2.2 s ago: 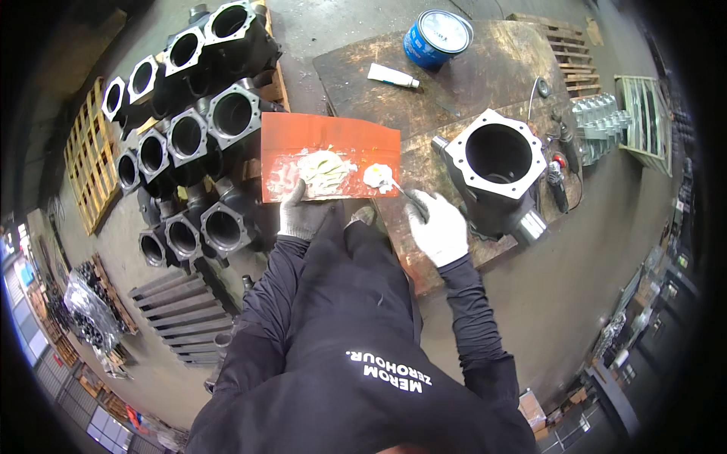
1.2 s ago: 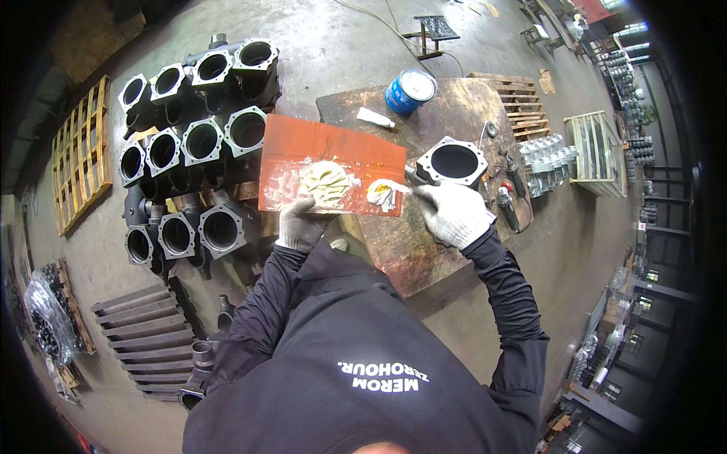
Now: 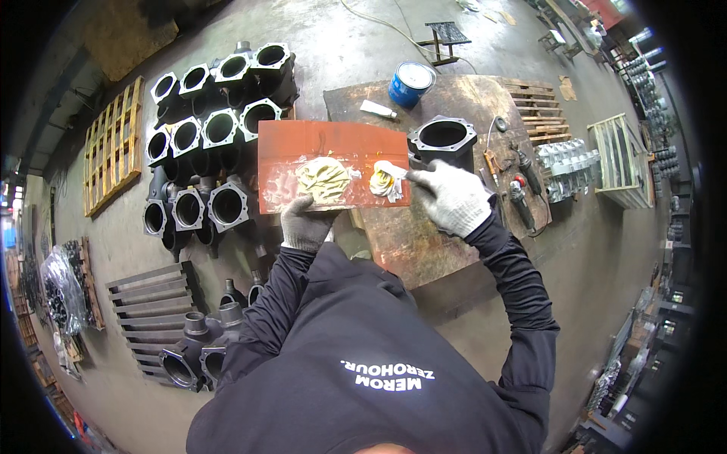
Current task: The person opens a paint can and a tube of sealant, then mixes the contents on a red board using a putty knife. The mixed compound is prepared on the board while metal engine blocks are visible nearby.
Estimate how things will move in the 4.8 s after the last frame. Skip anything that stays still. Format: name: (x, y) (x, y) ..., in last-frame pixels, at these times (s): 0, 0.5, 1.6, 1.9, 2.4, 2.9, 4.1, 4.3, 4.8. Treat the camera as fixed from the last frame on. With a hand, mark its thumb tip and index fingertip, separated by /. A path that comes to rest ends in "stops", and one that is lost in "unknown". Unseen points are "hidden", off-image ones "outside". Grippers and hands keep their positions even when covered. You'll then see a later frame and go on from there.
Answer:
red mixing board: (334, 166) (321, 147) (313, 135) (314, 133) (317, 127) (318, 127) (312, 130) stops
putty knife: (407, 175) (403, 162) (397, 157) (401, 151) (390, 155) (386, 137) (395, 142) (403, 139) (385, 159)
left hand: (304, 198)/(322, 176) (292, 178)/(312, 155) (283, 166)/(307, 147) (280, 161)/(304, 143) (284, 154)/(308, 138) (285, 152)/(307, 139) (278, 156)/(301, 141) stops
right hand: (422, 191)/(415, 180) (411, 175)/(409, 163) (409, 170)/(403, 157) (413, 166)/(408, 156) (410, 171)/(391, 155) (406, 153)/(392, 143) (413, 160)/(399, 148) (421, 159)/(405, 145) (406, 166)/(390, 156)

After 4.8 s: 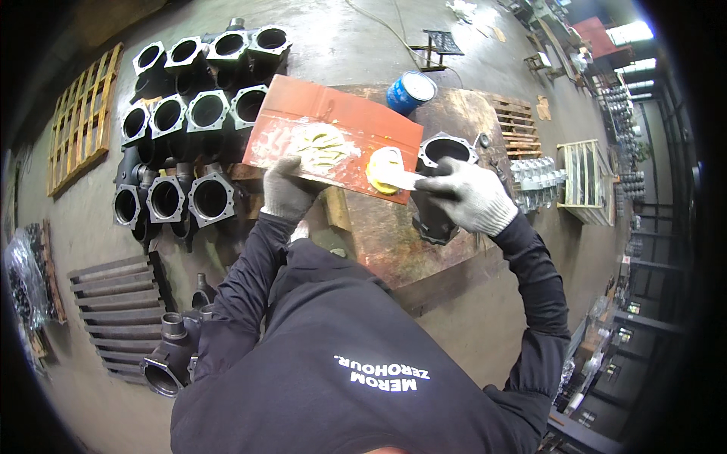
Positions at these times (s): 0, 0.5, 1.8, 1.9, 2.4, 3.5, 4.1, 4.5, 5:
red mixing board: (334, 138) (331, 131) (342, 140) (342, 141) (347, 140) (359, 143) (354, 129) (342, 125) (347, 129)
putty knife: (418, 183) (423, 158) (418, 177) (420, 197) (408, 191) (430, 199) (435, 192) (418, 208) (428, 196)
left hand: (294, 159)/(320, 142) (312, 154)/(322, 144) (321, 142)/(330, 136) (323, 139)/(332, 133) (331, 134)/(337, 129) (342, 137)/(349, 130) (329, 135)/(337, 126) (322, 132)/(329, 122) (324, 130)/(333, 119)
right hand: (437, 193)/(424, 181) (433, 178)/(426, 165) (433, 200)/(420, 185) (434, 206)/(419, 192) (426, 212)/(414, 196) (435, 216)/(426, 200) stops

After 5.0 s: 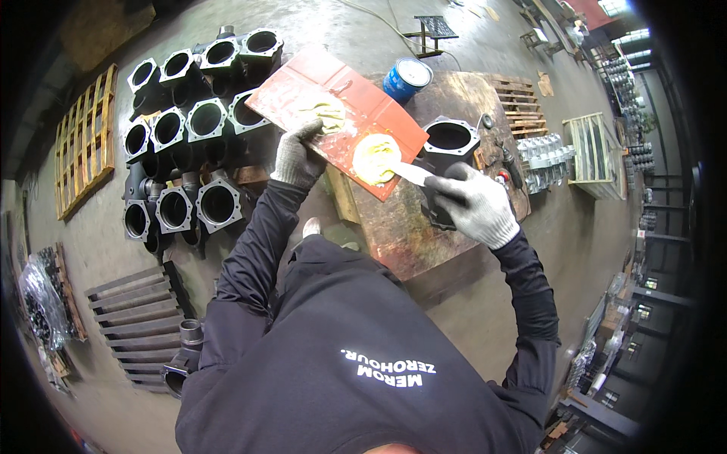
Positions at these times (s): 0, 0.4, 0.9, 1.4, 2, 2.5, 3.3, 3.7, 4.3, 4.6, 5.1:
red mixing board: (340, 120) (342, 121) (350, 124) (350, 120) (347, 112) (351, 108) (345, 104) (341, 104) (341, 110) (349, 116) (346, 117)
putty knife: (427, 179) (423, 192) (410, 175) (422, 189) (423, 184) (447, 153) (440, 147) (438, 141) (417, 156) (424, 153) (441, 175)
left hand: (316, 124)/(325, 112) (322, 122)/(331, 112) (329, 123)/(340, 115) (333, 127)/(338, 119) (323, 123)/(330, 113) (320, 123)/(333, 110) (315, 121)/(322, 116) (314, 121)/(324, 108) (313, 120)/(325, 107) (312, 121)/(325, 110) (307, 122)/(322, 113)
right hand: (437, 202)/(428, 186) (433, 206)/(420, 191) (432, 199)/(417, 182) (438, 202)/(427, 186) (437, 198)/(427, 181) (456, 163)/(450, 156) (447, 156)/(444, 150) (447, 154)/(445, 144) (430, 173)/(427, 154) (430, 176)/(427, 153) (452, 195)/(447, 175)

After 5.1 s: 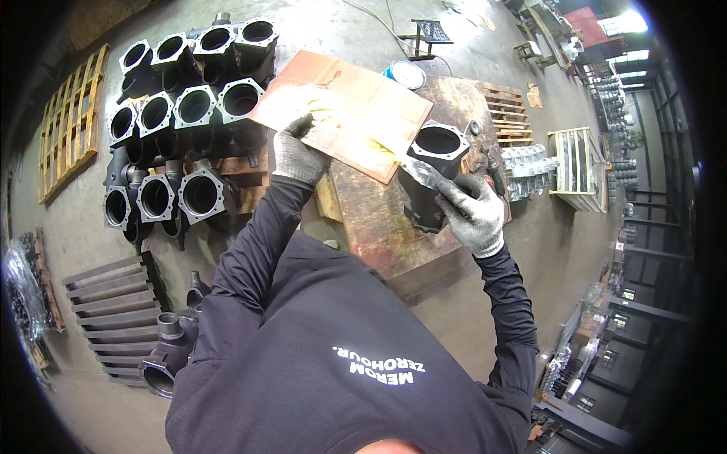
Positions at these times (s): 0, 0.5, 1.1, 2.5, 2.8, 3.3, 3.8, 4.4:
putty knife: (434, 180) (422, 164) (440, 197) (417, 170) (414, 162) (422, 177) (439, 159) (437, 165)
left hand: (302, 117)/(318, 109) (310, 120)/(324, 113) (312, 127)/(320, 120) (317, 116)/(325, 106) (314, 114)/(327, 105) (323, 112)/(335, 101) (330, 109)/(337, 98) (327, 108)/(341, 99)
right hand: (443, 201)/(441, 180) (431, 160)/(421, 172) (447, 196)/(441, 204) (435, 187)/(429, 165) (429, 182)/(423, 162) (426, 188)/(418, 165) (441, 178)/(437, 158) (442, 183)/(438, 162)

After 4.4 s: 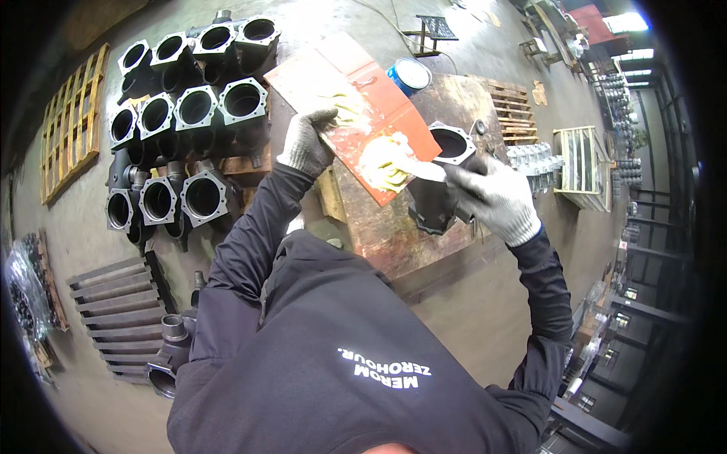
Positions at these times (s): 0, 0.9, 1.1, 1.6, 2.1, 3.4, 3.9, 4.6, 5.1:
red mixing board: (356, 115) (355, 114) (355, 116) (355, 118) (355, 113) (361, 130) (357, 114) stops
putty knife: (444, 175) (439, 171) (420, 184) (448, 191) (428, 171) (443, 180) (445, 194) (440, 171) (455, 203)
left hand: (330, 112)/(345, 102) (331, 111)/(343, 102) (330, 109)/(342, 103) (327, 112)/(340, 107) (333, 113)/(342, 104) (331, 121)/(347, 118) (324, 119)/(339, 108) (334, 123)/(337, 110) (322, 116)/(331, 106)
right hand: (449, 193)/(446, 172) (444, 189)/(446, 170) (437, 208)/(432, 190) (449, 201)/(446, 181) (441, 196)/(439, 174) (451, 200)/(444, 179) (454, 213)/(454, 188) (445, 194)/(448, 178) (460, 223)/(460, 207)

